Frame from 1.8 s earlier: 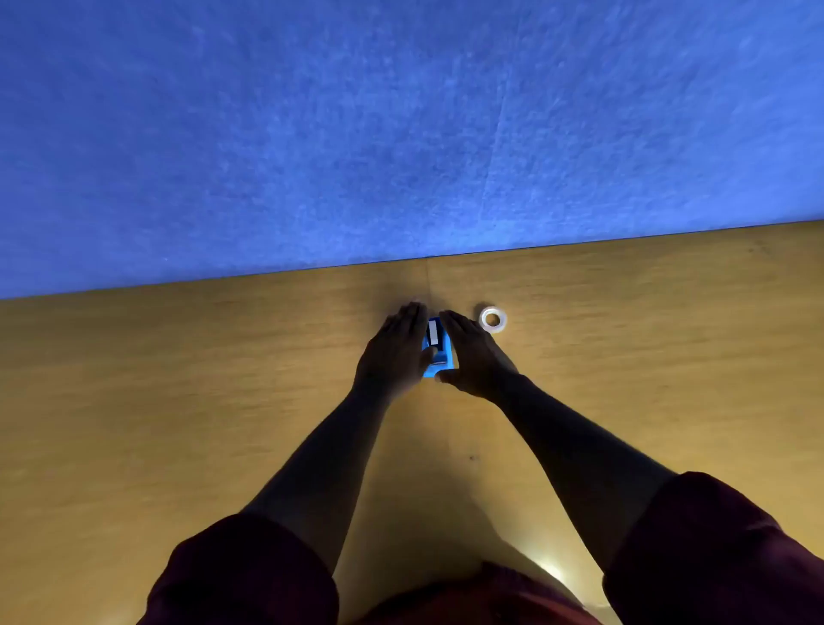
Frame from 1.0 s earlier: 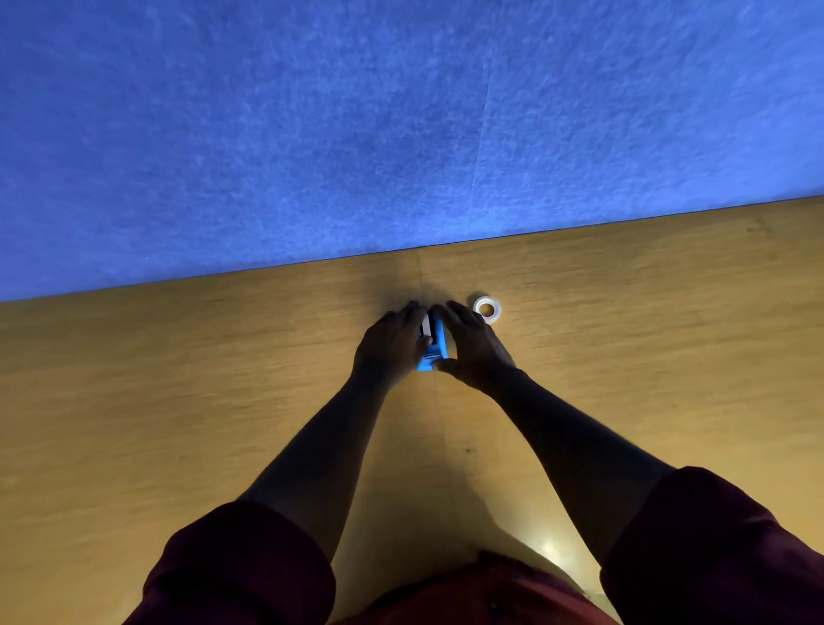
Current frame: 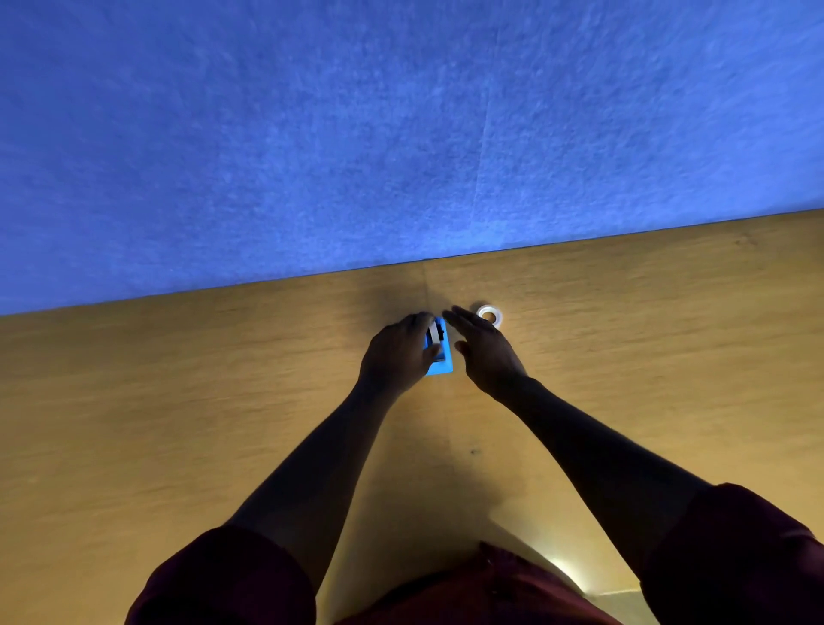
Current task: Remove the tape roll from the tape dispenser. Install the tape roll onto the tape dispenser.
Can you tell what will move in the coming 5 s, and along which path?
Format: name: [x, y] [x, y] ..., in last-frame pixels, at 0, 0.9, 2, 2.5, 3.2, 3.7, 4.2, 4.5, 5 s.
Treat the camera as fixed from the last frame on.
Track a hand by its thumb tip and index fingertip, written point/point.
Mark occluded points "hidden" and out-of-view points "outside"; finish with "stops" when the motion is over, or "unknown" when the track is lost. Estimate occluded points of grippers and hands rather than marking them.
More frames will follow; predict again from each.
thin white tape roll: [434, 332] [437, 331] [423, 324] [420, 299] stops
black dispenser spindle: [440, 332] [444, 330] [448, 323] [462, 328] [468, 335] [471, 340] [466, 334] [456, 335] [442, 342]
left hand: [441, 345]/[430, 314] [440, 346]/[437, 311] [432, 341]/[426, 308] [427, 311]/[417, 286] [432, 305]/[426, 282] [432, 306]/[426, 280] [423, 308]/[419, 287] [438, 343]/[433, 316] [441, 351]/[442, 333]
right hand: [459, 347]/[448, 310] [450, 336]/[443, 330] [452, 324]/[454, 320] [465, 332]/[467, 325] [473, 341]/[473, 334] [475, 344]/[475, 340] [470, 338]/[470, 333] [462, 341]/[460, 336] [451, 353]/[447, 344]

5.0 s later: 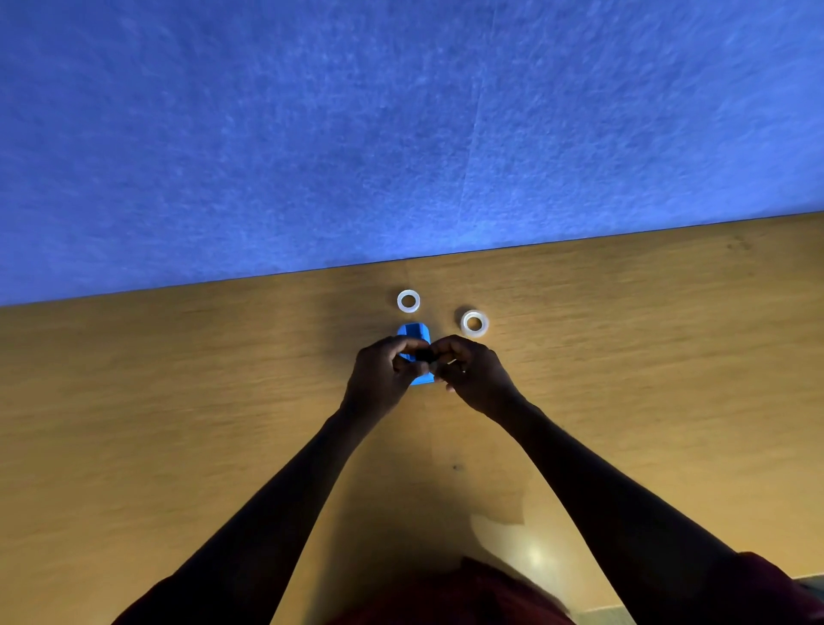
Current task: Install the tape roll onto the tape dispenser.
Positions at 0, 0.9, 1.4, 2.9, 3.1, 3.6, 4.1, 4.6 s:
thicker whitish tape roll: [474, 323] [473, 322] [441, 337] [424, 371] [423, 371] [422, 368] [425, 361] [422, 352]
left hand: [424, 366]/[425, 345] [410, 351]/[410, 331] [405, 353]/[404, 330] [419, 382]/[410, 359] [422, 381]/[412, 357] [418, 382]/[412, 356] [409, 374]/[407, 342] [420, 364]/[418, 332]
right hand: [434, 366]/[431, 356] [465, 338]/[472, 305] [436, 357]/[437, 318] [421, 395]/[418, 351] [421, 393]/[419, 351] [420, 390]/[417, 348] [421, 380]/[421, 340] [421, 377]/[423, 332]

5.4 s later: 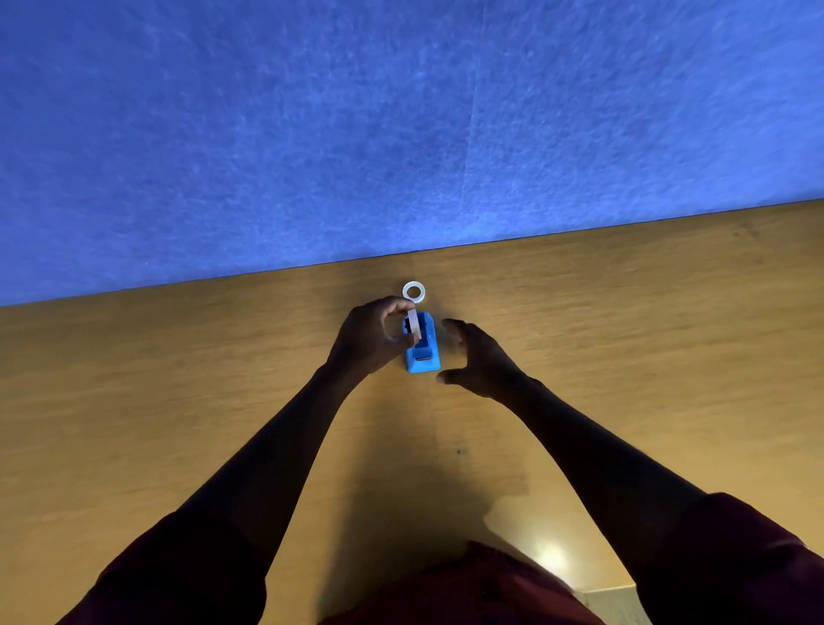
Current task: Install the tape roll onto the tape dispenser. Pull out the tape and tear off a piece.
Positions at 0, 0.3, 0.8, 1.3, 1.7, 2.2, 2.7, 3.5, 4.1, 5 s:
left hand: [418, 337]/[412, 305] [421, 335]/[416, 303] [421, 334]/[418, 303] [423, 338]/[418, 304] [418, 365]/[398, 300] [418, 380]/[406, 306] stops
right hand: [438, 378]/[446, 321] [440, 367]/[447, 320] [442, 362]/[446, 326] [442, 362]/[447, 329] [442, 363]/[447, 328] [427, 338]/[425, 309] [423, 325]/[419, 317] [418, 321]/[420, 319] [420, 328]/[420, 320] [419, 333]/[418, 313]

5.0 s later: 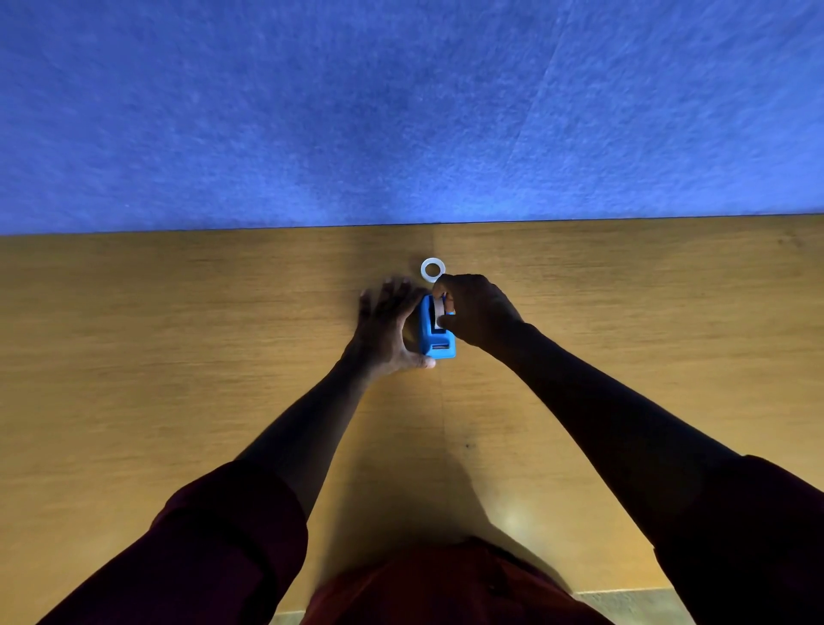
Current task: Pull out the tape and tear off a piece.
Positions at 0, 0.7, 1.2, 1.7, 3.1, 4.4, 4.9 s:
right hand: [439, 320]/[440, 297] [439, 310]/[440, 295] [437, 316]/[439, 294] [440, 307]/[440, 298] [439, 303]/[439, 304] [439, 306]/[440, 306] [439, 296]/[444, 299]

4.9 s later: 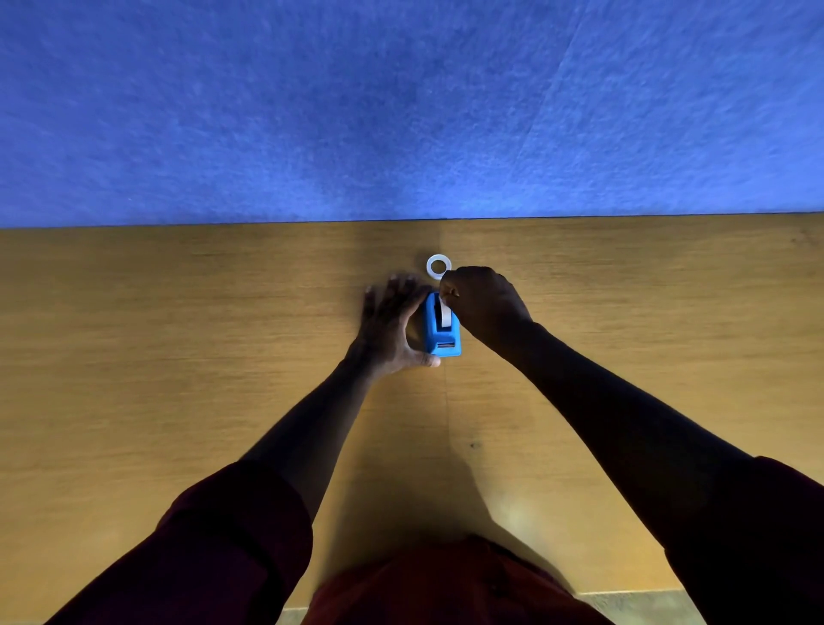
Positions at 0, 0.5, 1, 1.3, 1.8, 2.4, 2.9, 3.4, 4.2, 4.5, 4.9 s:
right hand: [446, 294]/[450, 297] [445, 299]/[452, 296] [446, 309]/[453, 301] [451, 316]/[454, 305] [451, 322]/[455, 314] [464, 337]/[460, 332] [460, 352]/[460, 352] [454, 359]/[455, 353] [459, 373]/[452, 351] [460, 388]/[452, 350] [461, 404]/[451, 357]

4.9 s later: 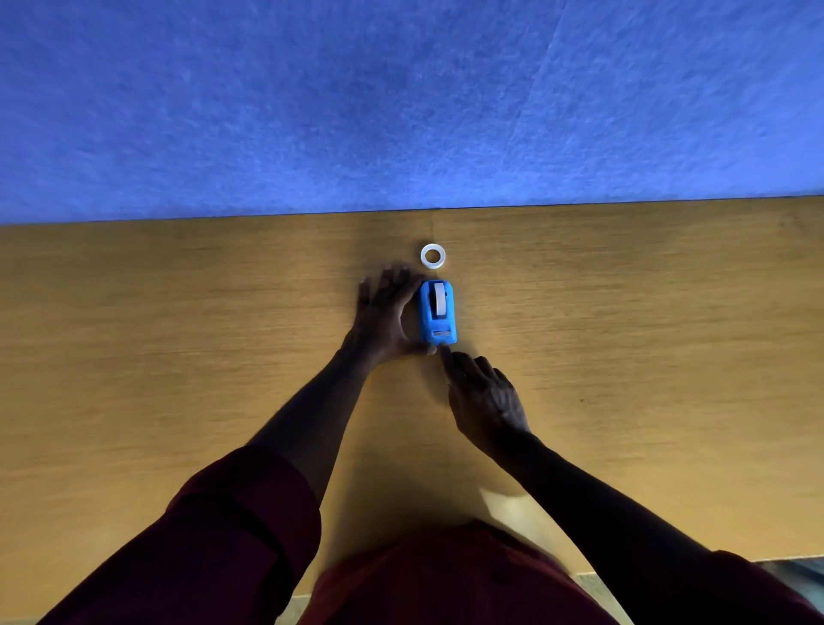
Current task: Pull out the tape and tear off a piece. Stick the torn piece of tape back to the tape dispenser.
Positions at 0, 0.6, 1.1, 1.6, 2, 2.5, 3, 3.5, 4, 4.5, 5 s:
thicker whitish tape roll: [440, 299] [440, 299] [440, 299] [440, 299] [440, 299] [440, 299] [441, 300] [441, 298] [440, 299] [442, 294] [453, 261]
black dispenser spindle: hidden hidden hidden hidden hidden hidden hidden hidden hidden [440, 298] [455, 270]
left hand: [434, 349]/[419, 272] [432, 349]/[420, 274] [430, 351]/[419, 274] [430, 352]/[422, 277] [417, 346]/[424, 276] [427, 299]/[457, 282] [426, 303]/[452, 296] [430, 296]/[441, 299] [427, 293]/[438, 297] [430, 285]/[443, 282] [443, 274]/[443, 258]
right hand: [458, 391]/[447, 344] [438, 340]/[453, 324] [450, 326]/[451, 326] [443, 325]/[448, 330] [448, 324]/[447, 327] [446, 325]/[449, 330] [442, 329]/[448, 329] [459, 313]/[463, 317] [440, 324]/[455, 312] [433, 339]/[461, 306] [445, 291]/[456, 283]

